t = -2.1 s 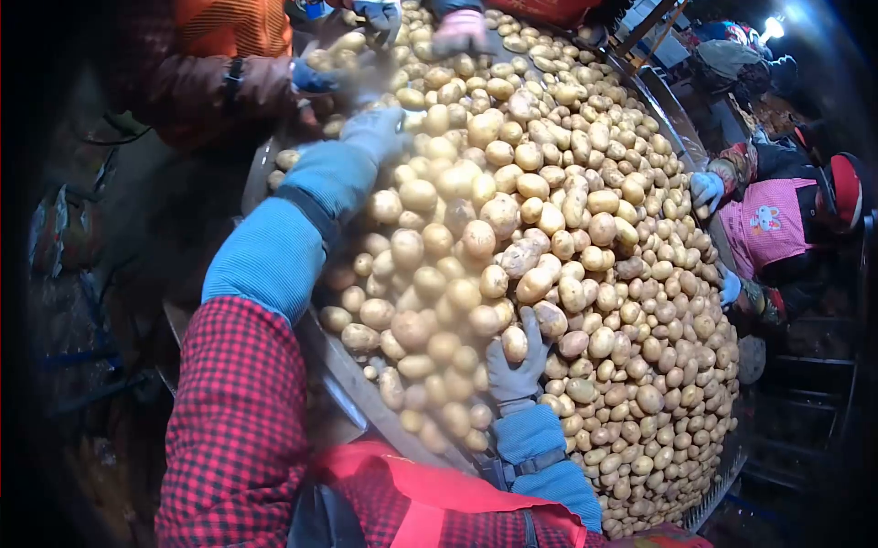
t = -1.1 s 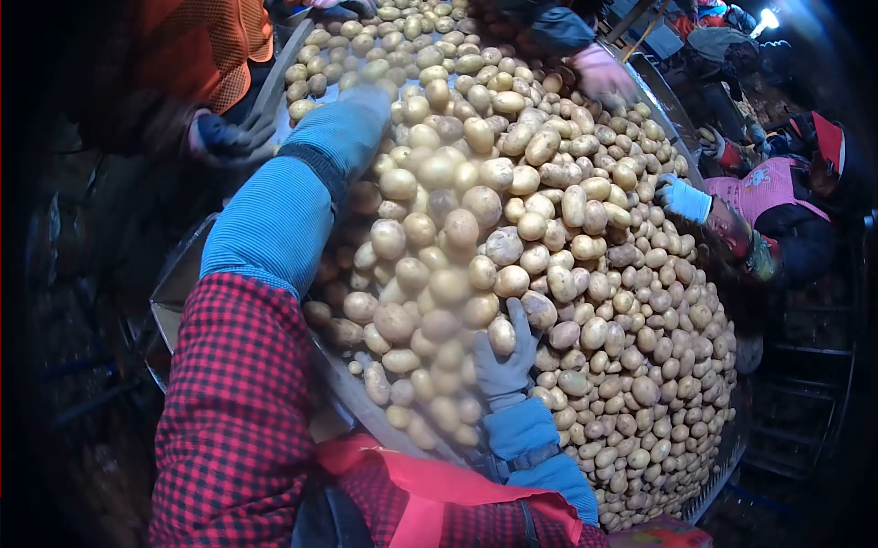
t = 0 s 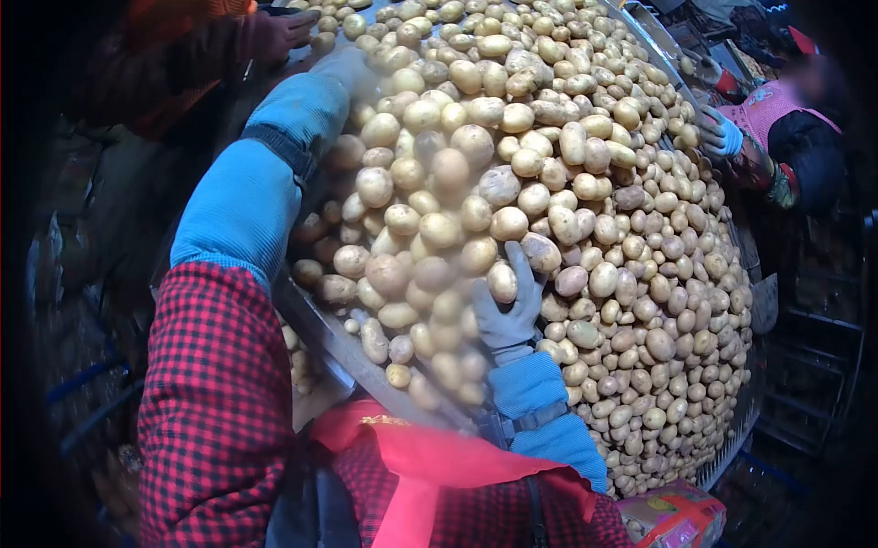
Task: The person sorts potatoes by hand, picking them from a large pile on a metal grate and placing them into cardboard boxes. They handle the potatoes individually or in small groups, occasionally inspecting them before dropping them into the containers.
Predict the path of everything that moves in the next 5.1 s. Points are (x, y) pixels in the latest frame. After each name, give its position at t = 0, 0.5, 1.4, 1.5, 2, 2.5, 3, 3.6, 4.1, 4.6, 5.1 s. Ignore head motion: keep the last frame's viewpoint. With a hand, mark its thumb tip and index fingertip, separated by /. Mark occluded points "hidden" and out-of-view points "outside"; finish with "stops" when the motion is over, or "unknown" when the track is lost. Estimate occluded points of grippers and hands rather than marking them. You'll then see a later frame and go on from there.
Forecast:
handful of small potatoes: hidden hidden (509, 380) (510, 380) (509, 378) (510, 376) (506, 359) (534, 395) (538, 396) (537, 402) (541, 390)
left hand: (368, 84)/(363, 72) (434, 300)/(435, 274) (477, 230)/(503, 202) (490, 230)/(520, 194) (365, 103)/(345, 84) (353, 91)/(337, 78) (442, 303)/(481, 268) (388, 223)/(403, 192) (385, 295)/(377, 270) (444, 345)/(438, 308) (529, 346)/(569, 315)
right hand: (472, 286)/(510, 245) (493, 307)/(532, 261) (538, 358)/(509, 348) (548, 356)/(513, 350) (541, 360)/(510, 345) (546, 353)/(510, 337) (548, 340)/(500, 321) (571, 385)/(534, 361) (581, 388)/(546, 360) (559, 399)/(548, 373) (572, 382)/(550, 361)

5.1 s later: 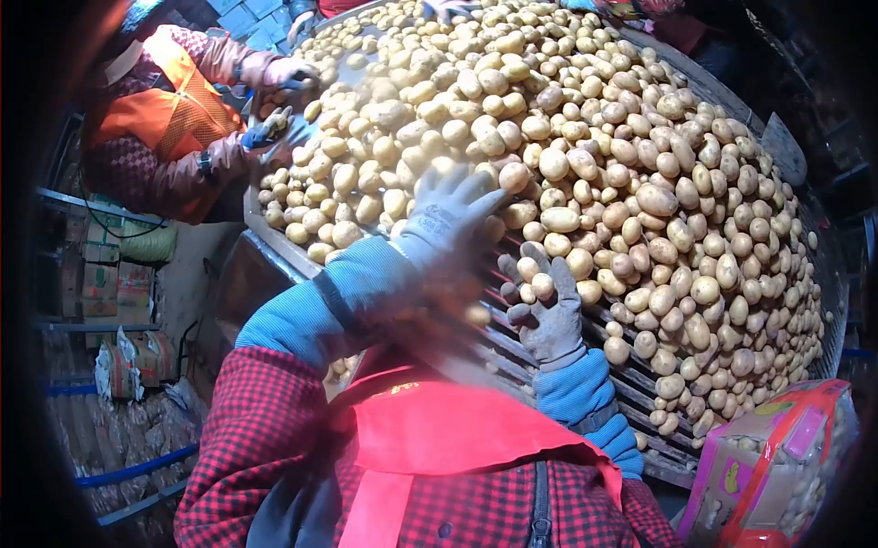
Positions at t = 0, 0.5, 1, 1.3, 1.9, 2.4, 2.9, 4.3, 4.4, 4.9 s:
left hand: (495, 237)/(509, 190) (413, 169)/(433, 140) (398, 165)/(403, 138) (450, 275)/(452, 231) (408, 233)/(409, 219) (502, 279)/(520, 242) (403, 208)/(410, 185) (438, 206)/(439, 191) (461, 223)/(464, 202) (413, 202)/(400, 179)

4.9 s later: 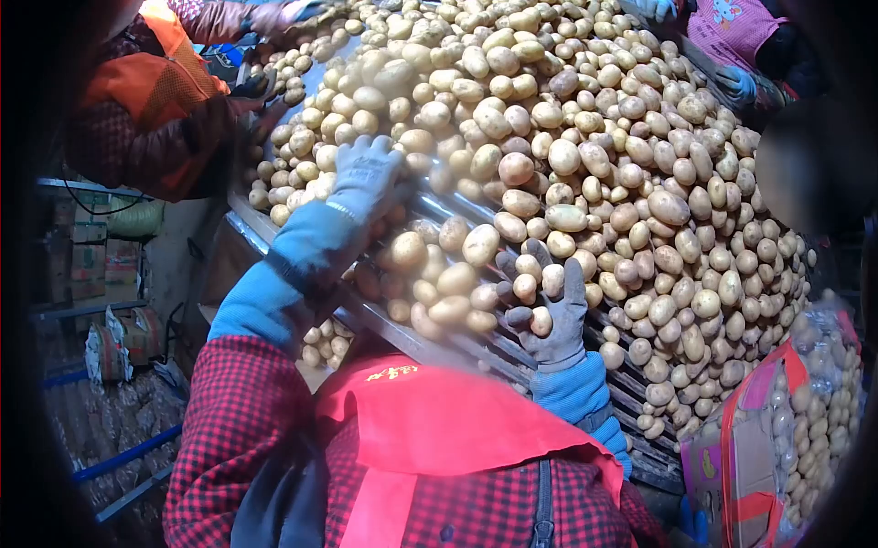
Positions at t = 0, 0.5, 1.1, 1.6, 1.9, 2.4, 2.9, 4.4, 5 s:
handful of small potatoes: (538, 286) (541, 295) (526, 338) (567, 337) (579, 335) (601, 331) (539, 337) (520, 340) (513, 347)
left hand: (408, 188)/(395, 162) (399, 188)/(397, 161) (535, 336)/(570, 308) (519, 312)/(542, 273) (504, 313)/(524, 274) (537, 294)/(568, 256) (532, 267)/(542, 221) (519, 268)/(523, 208) (519, 255)/(527, 205)
right hand: (577, 261)/(530, 240) (588, 268)/(535, 245) (590, 299)/(542, 303) (626, 312)/(595, 303) (624, 314)/(585, 296) (648, 308)/(608, 281) (567, 298)/(517, 291) (535, 304)/(495, 305) (533, 312)/(493, 328)

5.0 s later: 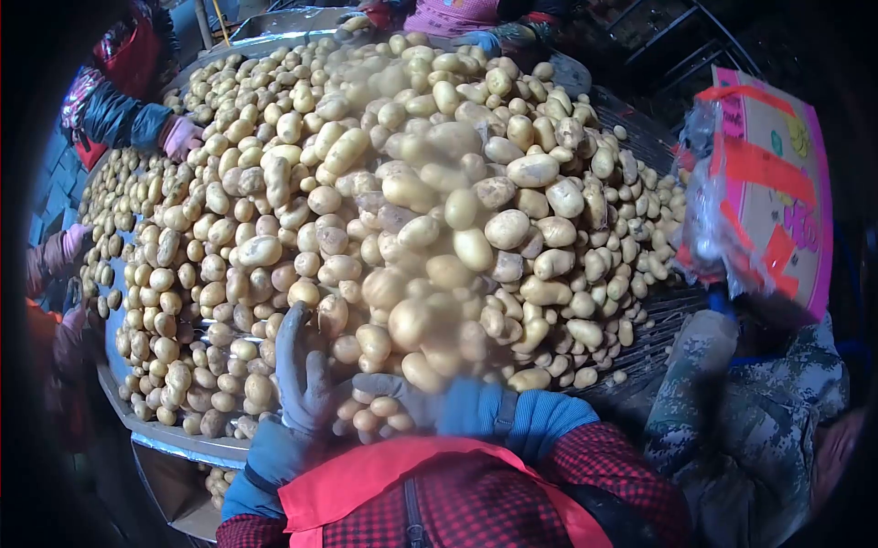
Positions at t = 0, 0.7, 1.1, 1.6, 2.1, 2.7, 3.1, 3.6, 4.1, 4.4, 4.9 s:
handful of small potatoes: (373, 415) (339, 362) (330, 371) (335, 379) (333, 377) (327, 382) stops
left hand: (316, 355)/(300, 310) (310, 368)/(299, 342) (249, 314)/(227, 276) (291, 193)/(289, 172) (242, 182)/(246, 161) (171, 209)/(168, 193) (262, 220)/(250, 212) (202, 314)/(194, 302) (232, 236)/(224, 208) (215, 222)/(204, 197) (192, 277)/(173, 246)
right hand: (367, 380)/(349, 412) (337, 325)/(299, 344) (324, 328)/(290, 341) (322, 348)/(296, 367) (321, 353)/(299, 373) (320, 349)/(296, 371) (324, 356)/(298, 371) (329, 362)/(299, 372) (320, 352)/(289, 372) (322, 361)/(293, 382) (320, 358)/(298, 386)

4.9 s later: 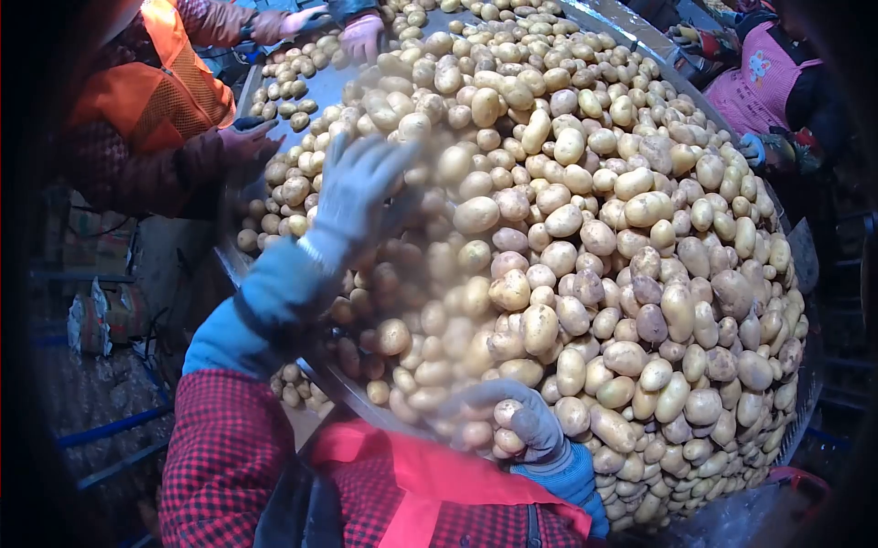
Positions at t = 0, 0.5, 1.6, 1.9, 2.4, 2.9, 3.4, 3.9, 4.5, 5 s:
handful of small potatoes: (488, 426) (484, 433) (505, 406) (500, 412) (480, 442) (473, 447) hidden hidden (452, 452) (435, 448)
round pale potato: (414, 127) (341, 147) hidden hidden hidden hidden hidden hidden hidden hidden
pale oval potato: hidden hidden hidden hidden hidden (391, 232) hidden hidden (269, 427) (223, 421)
yellow oblong potato: hidden hidden hidden hidden hidden hidden (622, 436) (619, 455) (255, 394) (207, 413)
left hand: (416, 192)/(420, 147) (349, 159)/(355, 131) (207, 392)/(191, 390) (218, 334)/(198, 311) (494, 236)/(495, 190) (372, 201)/(404, 193) (556, 450)/(594, 438) (609, 478)/(636, 432) (232, 397)/(243, 350) (198, 414)/(209, 405)
right hand: (508, 407)/(453, 398) (508, 412)/(463, 395) (545, 382)/(493, 360) (554, 384)/(487, 356) (503, 413)/(459, 389) (482, 425)/(437, 401) (458, 446)/(429, 436) (462, 479)/(440, 447) (476, 422)/(432, 416) (449, 408)/(411, 403)

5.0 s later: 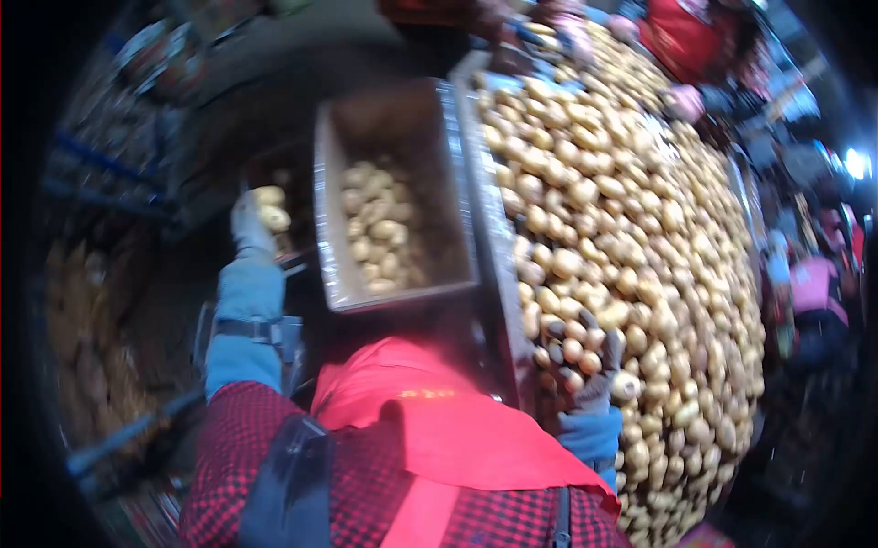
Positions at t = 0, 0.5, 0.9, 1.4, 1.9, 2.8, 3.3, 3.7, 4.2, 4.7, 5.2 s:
handful of small potatoes: (567, 362) (602, 375) (622, 414) (630, 416) (637, 411) (630, 411) (626, 409) (620, 402) (597, 395) (566, 360) (525, 319)
large blemished brownish potato: hidden hidden hidden hidden hidden hidden (720, 345) (697, 294) (637, 272) (270, 279) (281, 344)
left hand: (254, 190)/(272, 191) (495, 164)/(502, 130) (659, 347)/(693, 331) (652, 283)/(683, 271) (618, 278)/(649, 279) (726, 403)/(737, 390) (725, 359)/(737, 347) (716, 261)/(711, 281) (651, 260)/(655, 256) (252, 256)/(260, 244) (292, 342)/(275, 325)
right hand: (614, 331)/(574, 316) (641, 367)/(611, 336) (658, 414)/(636, 382) (662, 418)/(643, 387) (669, 413)/(653, 382) (649, 406)/(628, 376) (649, 400)/(629, 371) (644, 393)/(621, 368) (631, 381)/(602, 355) (603, 341)/(568, 319) (562, 289)/(519, 272)

